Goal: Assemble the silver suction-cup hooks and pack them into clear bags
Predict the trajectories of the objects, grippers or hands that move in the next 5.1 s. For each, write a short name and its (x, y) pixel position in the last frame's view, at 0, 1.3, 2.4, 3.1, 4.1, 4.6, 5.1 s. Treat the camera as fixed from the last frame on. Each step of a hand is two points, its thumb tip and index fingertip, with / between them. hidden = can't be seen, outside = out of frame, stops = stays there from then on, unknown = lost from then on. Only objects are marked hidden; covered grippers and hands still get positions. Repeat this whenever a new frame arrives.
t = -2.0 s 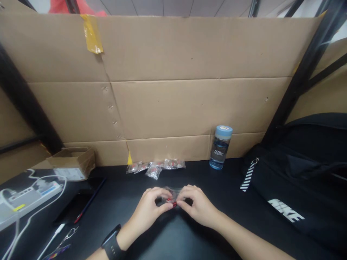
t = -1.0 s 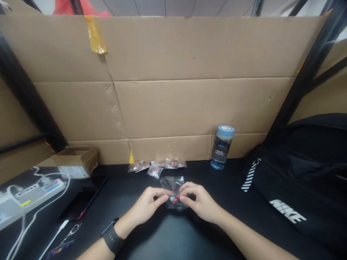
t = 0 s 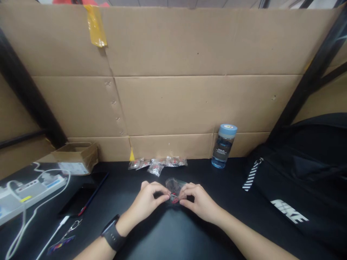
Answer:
clear plastic bag: (175, 192) (175, 187) (176, 198) (176, 207) (174, 209) stops
silver suction-cup hook with red loop: (174, 199) (174, 195) (174, 203) (176, 209) stops
left hand: (171, 197)/(171, 197) (171, 196)/(174, 190) (170, 194)/(170, 195) (175, 217)/(178, 209) (176, 215)/(180, 208) (174, 215)/(178, 204) (175, 215)/(174, 210)
right hand: (179, 202)/(178, 205) (180, 197)/(179, 200) (184, 193)/(181, 188) (183, 208)/(178, 204) (179, 228)/(184, 218) (179, 227)/(183, 213) (180, 230)/(182, 215)

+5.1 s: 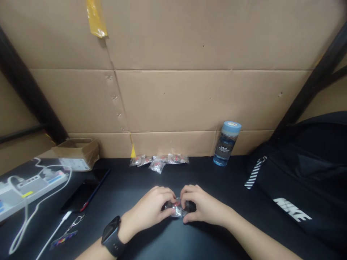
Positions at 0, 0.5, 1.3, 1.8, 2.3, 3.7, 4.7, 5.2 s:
left hand: (177, 212)/(177, 207) (178, 214)/(179, 207) (178, 214)/(179, 207) (177, 213)/(179, 208) (178, 214)/(179, 208) (177, 216)/(179, 207) (177, 214)/(177, 205) (172, 214)/(177, 197)
right hand: (182, 227)/(185, 212) (181, 218)/(184, 213) (183, 228)/(184, 213) (184, 224)/(184, 213) (184, 226)/(184, 214) (185, 225)/(184, 214) (181, 228)/(180, 208) (182, 212)/(180, 204)

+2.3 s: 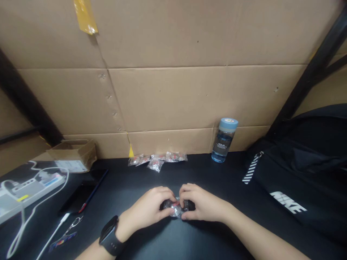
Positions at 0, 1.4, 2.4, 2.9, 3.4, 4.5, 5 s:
clear plastic bag: (176, 208) (176, 208) (176, 206) (173, 201) (171, 197) (171, 194) (175, 193)
silver suction-cup hook with red loop: (175, 207) (175, 208) (175, 206) (172, 200) (171, 197) (171, 194) (171, 194)
left hand: (176, 211)/(177, 205) (175, 213)/(178, 205) (176, 211)/(176, 203) (171, 211)/(175, 195) (176, 204)/(180, 197) (177, 208)/(175, 184) (175, 198)/(174, 182)
right hand: (183, 223)/(183, 211) (184, 222)/(183, 211) (180, 225)/(179, 205) (181, 209)/(178, 202) (183, 198)/(180, 201) (180, 199)/(180, 199) (186, 184)/(184, 184)

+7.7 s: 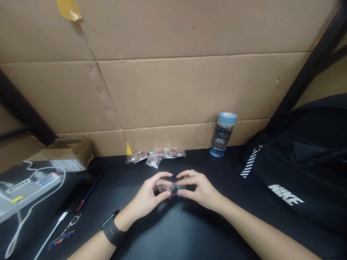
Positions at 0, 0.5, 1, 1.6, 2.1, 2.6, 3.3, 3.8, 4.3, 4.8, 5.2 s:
clear plastic bag: (172, 189) (175, 199) (174, 201) (173, 198) (159, 172) (151, 172) stops
silver suction-cup hook with red loop: (172, 191) (176, 201) (176, 203) (175, 198) (179, 183) (176, 193) (175, 194) (174, 193) (177, 198) (176, 202) (175, 202)
left hand: (172, 193)/(172, 177) (175, 200)/(174, 186) (175, 203)/(174, 195) (175, 199)/(174, 195) (151, 175)/(153, 170) (172, 196)/(176, 188) (170, 195)/(174, 191) (166, 184)/(170, 184) (170, 191)/(172, 186) (172, 194)/(173, 195) (172, 192)/(171, 195)
right hand: (178, 193)/(174, 186) (175, 199)/(173, 196) (175, 203)/(174, 200) (177, 196)/(175, 197) (182, 181)/(181, 183) (178, 192)/(176, 194) (180, 191)/(177, 192) (182, 190)/(179, 188) (183, 193)/(170, 193) (179, 196)/(174, 199) (179, 201)/(176, 205)

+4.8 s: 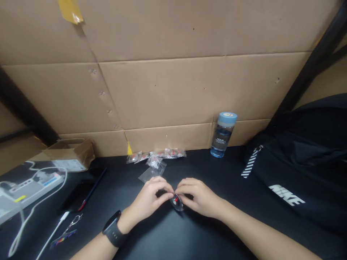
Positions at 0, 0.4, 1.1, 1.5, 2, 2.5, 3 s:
left hand: (173, 194)/(173, 195) (172, 192)/(171, 195) (174, 195)/(173, 197) (171, 189)/(176, 188) (178, 203)/(177, 183) (178, 203)/(177, 187) (177, 202)/(178, 189)
right hand: (179, 196)/(175, 199) (180, 201)/(177, 205) (180, 202)/(182, 206) (180, 196)/(180, 199) stops

